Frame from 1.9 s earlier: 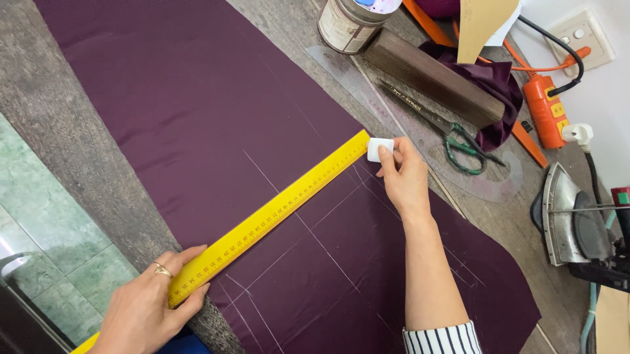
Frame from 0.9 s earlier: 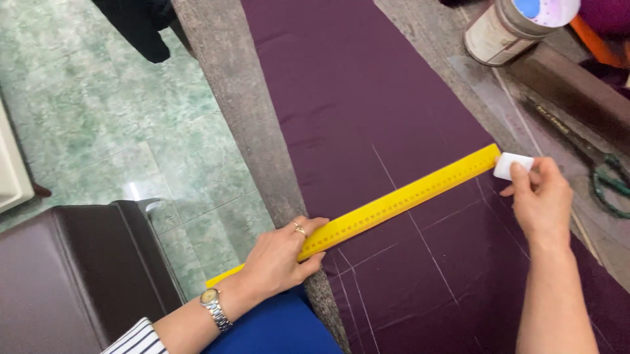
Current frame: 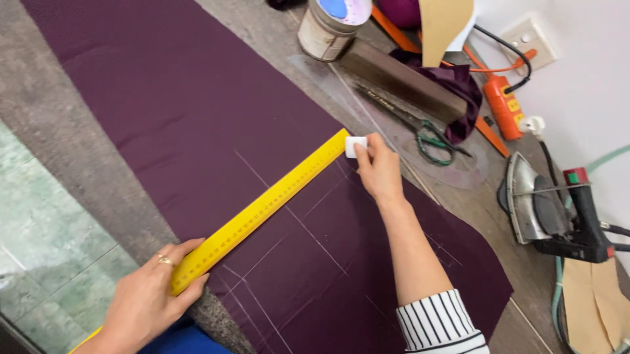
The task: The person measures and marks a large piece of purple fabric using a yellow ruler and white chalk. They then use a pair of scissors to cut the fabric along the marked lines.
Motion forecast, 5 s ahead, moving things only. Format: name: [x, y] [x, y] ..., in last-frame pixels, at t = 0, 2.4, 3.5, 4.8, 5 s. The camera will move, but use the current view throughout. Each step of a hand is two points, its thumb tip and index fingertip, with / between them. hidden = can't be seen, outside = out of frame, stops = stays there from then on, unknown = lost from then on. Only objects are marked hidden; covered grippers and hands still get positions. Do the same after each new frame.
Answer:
yellow ruler: [217, 246] [393, 334] [411, 345] outside outside
white tailor's chalk: [355, 147] hidden [274, 126] [382, 225] [386, 231]
left hand: [203, 280]/[201, 243] [419, 312]/[407, 305] [436, 346]/[453, 348] outside outside
right hand: [357, 146]/[364, 153] [230, 146]/[228, 140] [290, 141]/[283, 130] [383, 236]/[384, 230] [384, 233]/[391, 239]

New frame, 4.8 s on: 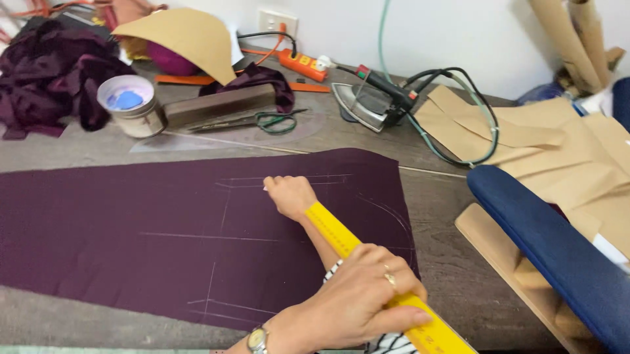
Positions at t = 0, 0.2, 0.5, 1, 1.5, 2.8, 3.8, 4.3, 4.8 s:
yellow ruler: [411, 310] [423, 312] [431, 312] [413, 285] [57, 185] [113, 150] stops
white tailor's chalk: [266, 186] [263, 187] [267, 190] [270, 198] [256, 154] [215, 150] stops
green-handled scissors: [251, 121] [251, 121] [251, 121] [251, 121] [251, 121] [248, 127] [402, 312] [402, 344] outside
left hand: [429, 319]/[421, 305] [447, 325]/[434, 313] [459, 325]/[444, 314] [424, 287]/[409, 274] [88, 190]/[73, 179] [96, 216]/[95, 206] [209, 243]/[214, 234] [232, 287]/[238, 276] [294, 322]/[301, 314]
right hand: [275, 191]/[272, 188] [267, 189]/[274, 189] [270, 191]/[278, 192] [272, 201]/[279, 196] [260, 154]/[263, 157] [291, 127]/[283, 120] [382, 324]/[390, 319] [386, 346]/[395, 353] outside

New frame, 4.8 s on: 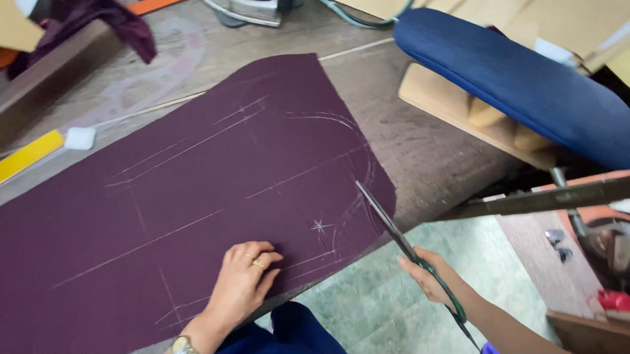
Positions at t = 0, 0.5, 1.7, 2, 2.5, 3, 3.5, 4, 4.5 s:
green-handled scissors: [411, 256] [404, 331] [363, 317] [364, 319] [365, 333] [366, 337] [369, 342] [373, 345] [370, 350]
left hand: [276, 268]/[279, 258] [325, 234]/[330, 214] stops
right hand: [397, 257]/[418, 270] [409, 334]/[396, 353] outside/[363, 326] outside/[363, 326] [360, 348]/[353, 344] [355, 339]/[351, 353] [357, 339]/outside [362, 338]/outside [362, 346]/[365, 343]

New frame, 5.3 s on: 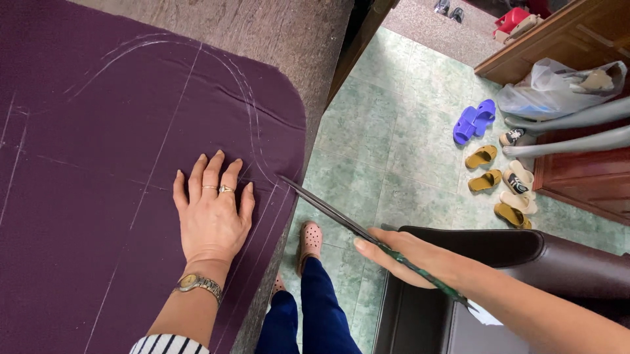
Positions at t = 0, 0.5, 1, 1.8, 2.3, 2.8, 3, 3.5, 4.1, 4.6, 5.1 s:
green-handled scissors: [372, 239] [374, 244] [368, 245] [334, 253] [310, 253] [306, 249] [313, 248] [309, 254] [305, 257] [303, 259] [291, 256]
right hand: [357, 244]/[382, 262] [355, 245]/[380, 261] [349, 247]/[362, 268] [319, 250]/[340, 270] [286, 246]/[306, 230] [291, 249]/[293, 281] [295, 247]/[307, 256] [293, 253]/[302, 281] [286, 248]/[308, 285] [284, 252]/[309, 290] [277, 250]/[293, 291]

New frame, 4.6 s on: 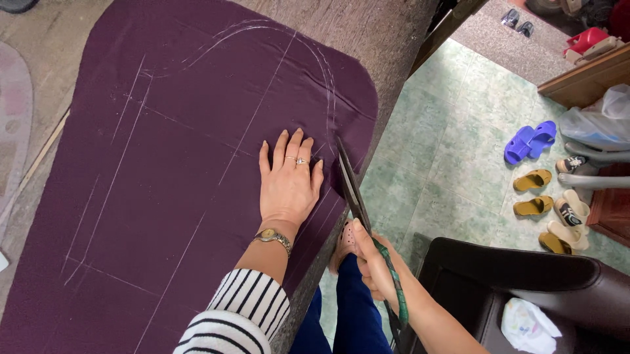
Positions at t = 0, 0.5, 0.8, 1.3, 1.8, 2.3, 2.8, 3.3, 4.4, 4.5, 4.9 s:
green-handled scissors: [367, 230] [356, 226] [354, 226] [347, 218] [338, 211] [337, 208] [333, 195] [331, 194] [340, 183] [343, 182] [346, 167]
right hand: [351, 221]/[369, 260] [344, 219]/[354, 258] [342, 223]/[350, 259] [335, 209]/[340, 249] [331, 202]/[330, 241] [330, 200]/[327, 240] [329, 186]/[326, 225] [327, 183]/[321, 224] [330, 170]/[332, 211] [332, 168]/[333, 210] [335, 158]/[336, 194]

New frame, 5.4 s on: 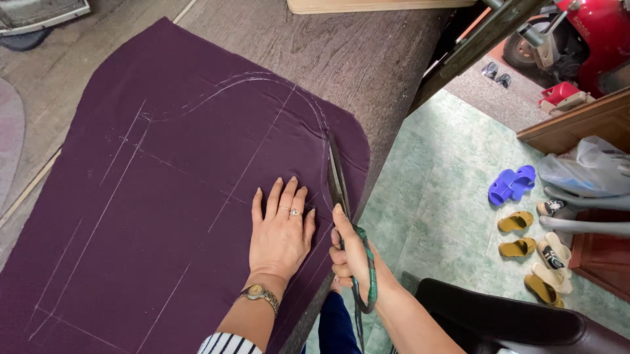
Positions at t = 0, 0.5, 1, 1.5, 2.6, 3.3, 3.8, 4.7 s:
green-handled scissors: [345, 216] [357, 206] [360, 197] [368, 188] [374, 162] [378, 149] [385, 126] [381, 120]
left hand: [313, 212]/[304, 187] [313, 210]/[305, 187] [315, 209]/[306, 186] [315, 207]/[307, 184] [275, 155]/[263, 130] [258, 132]/[236, 110] stops
right hand: [334, 204]/[339, 244] [344, 193]/[351, 231] [348, 191]/[358, 225] [355, 181]/[367, 217] [358, 156]/[381, 186] [362, 146]/[381, 172] [378, 125]/[385, 144] [370, 122]/[391, 142]

